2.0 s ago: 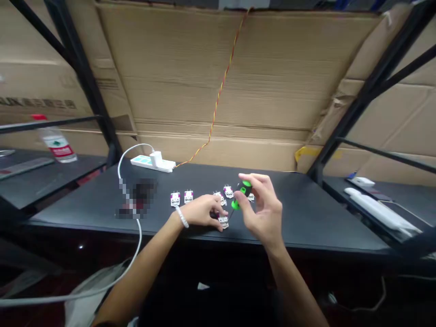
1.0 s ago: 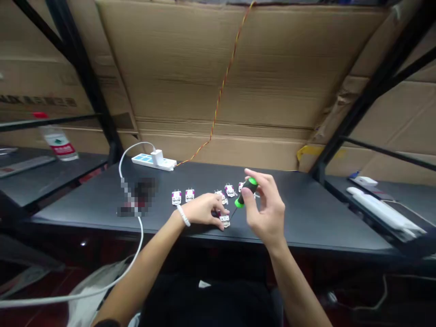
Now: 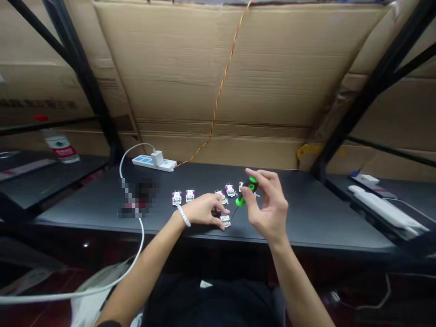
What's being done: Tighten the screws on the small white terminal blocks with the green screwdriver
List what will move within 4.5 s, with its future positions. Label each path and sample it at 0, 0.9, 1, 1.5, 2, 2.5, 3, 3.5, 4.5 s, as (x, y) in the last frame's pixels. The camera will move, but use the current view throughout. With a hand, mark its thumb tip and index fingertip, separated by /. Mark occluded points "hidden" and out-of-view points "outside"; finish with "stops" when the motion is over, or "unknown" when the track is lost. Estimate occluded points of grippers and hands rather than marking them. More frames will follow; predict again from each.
right hand: (245, 189)/(246, 171) (251, 188)/(248, 166) (256, 187)/(249, 166) (248, 189)/(246, 167) (242, 192)/(247, 170) (247, 189)/(250, 168) (254, 189)/(251, 162) (252, 190)/(250, 165) (244, 191)/(247, 166)

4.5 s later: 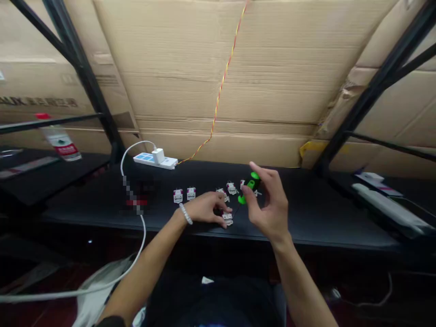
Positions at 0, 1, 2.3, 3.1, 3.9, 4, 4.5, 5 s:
right hand: (245, 188)/(248, 164) (248, 187)/(252, 162) (249, 186)/(251, 163) (253, 189)/(256, 161) (254, 190)/(250, 168) (249, 190)/(249, 170) (252, 192)/(250, 167) (247, 191)/(248, 168)

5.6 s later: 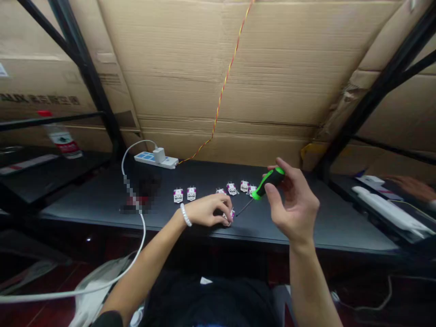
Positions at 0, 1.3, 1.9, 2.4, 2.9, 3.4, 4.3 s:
green and black screwdriver: (264, 186) (264, 185) (262, 185) (257, 185) (224, 175) (225, 176) (210, 176)
small white and purple terminal block: (228, 217) hidden hidden (206, 201) (209, 202) stops
left hand: (230, 224)/(231, 225) (213, 209)/(215, 212) (215, 199)/(216, 202) (201, 206)/(210, 199) (205, 206)/(212, 202) stops
right hand: (266, 186)/(275, 161) (265, 187)/(274, 160) (264, 187)/(271, 160) (258, 183)/(266, 162) (221, 174)/(226, 156) (223, 175)/(230, 158) (216, 173)/(208, 157)

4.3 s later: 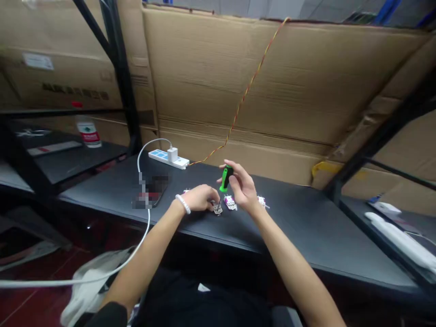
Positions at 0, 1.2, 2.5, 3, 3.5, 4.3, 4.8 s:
green and black screwdriver: (225, 182) (229, 182) (230, 179) (231, 182) (234, 182) stops
right hand: (231, 179)/(225, 163) (232, 179)/(229, 164) (238, 174)/(230, 158) (228, 180)/(230, 162) (230, 177)/(233, 162) (226, 181)/(231, 162) (235, 176)/(235, 160)

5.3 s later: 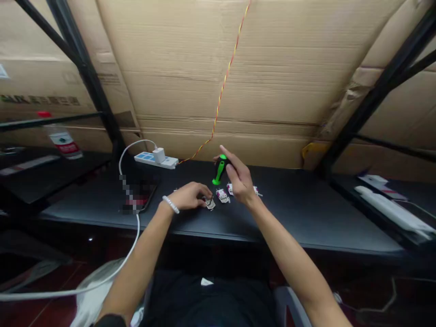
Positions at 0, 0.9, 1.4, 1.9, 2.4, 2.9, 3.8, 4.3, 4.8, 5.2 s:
green and black screwdriver: (219, 173) (221, 173) (224, 172) (229, 170) (233, 168) (244, 162) (246, 162) (245, 162) (236, 166) (252, 185)
small white and purple terminal block: (211, 203) (210, 204) (210, 204) (207, 206) (207, 207) (211, 210) (217, 198) (214, 193) stops
small white and purple terminal block: hidden hidden hidden hidden hidden (192, 191) (192, 191) (195, 196) (198, 201) (228, 222)
left hand: (206, 206)/(211, 204) (205, 206)/(211, 205) (205, 206)/(212, 203) (201, 207)/(215, 204) (204, 209)/(217, 206) (212, 214)/(223, 213) (215, 204)/(220, 206) (209, 199)/(217, 184) (194, 208)/(201, 197) (226, 230)/(231, 216)
right hand: (226, 166)/(217, 148) (219, 170)/(218, 152) (224, 166)/(223, 148) (223, 162)/(227, 155) (227, 160)/(233, 153) (240, 153)/(247, 146) (240, 152)/(247, 146) (241, 152)/(247, 146) (232, 159)/(236, 149) (256, 178)/(259, 163)

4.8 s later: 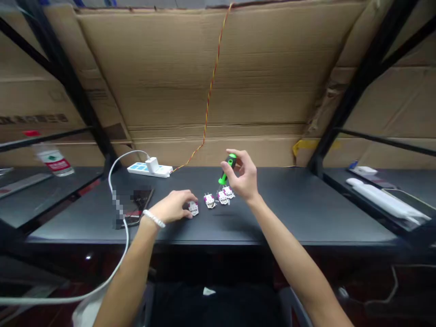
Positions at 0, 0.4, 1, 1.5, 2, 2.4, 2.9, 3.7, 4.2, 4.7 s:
green and black screwdriver: (227, 170) (243, 188) (250, 191) (251, 192) (248, 195) (242, 191) (244, 193) (242, 193) (244, 195) (242, 197)
small white and purple terminal block: (193, 208) (224, 226) (229, 224) stops
left hand: (190, 215)/(197, 203) (223, 235)/(228, 220) (229, 233)/(234, 220) stops
right hand: (222, 164)/(225, 153) (246, 180)/(248, 165) (253, 184)/(253, 171) (252, 186)/(254, 171) (244, 190)/(248, 174) (243, 187)/(241, 171) (252, 187)/(244, 172) (245, 191)/(239, 172) (248, 190)/(242, 175) (240, 193)/(240, 177)

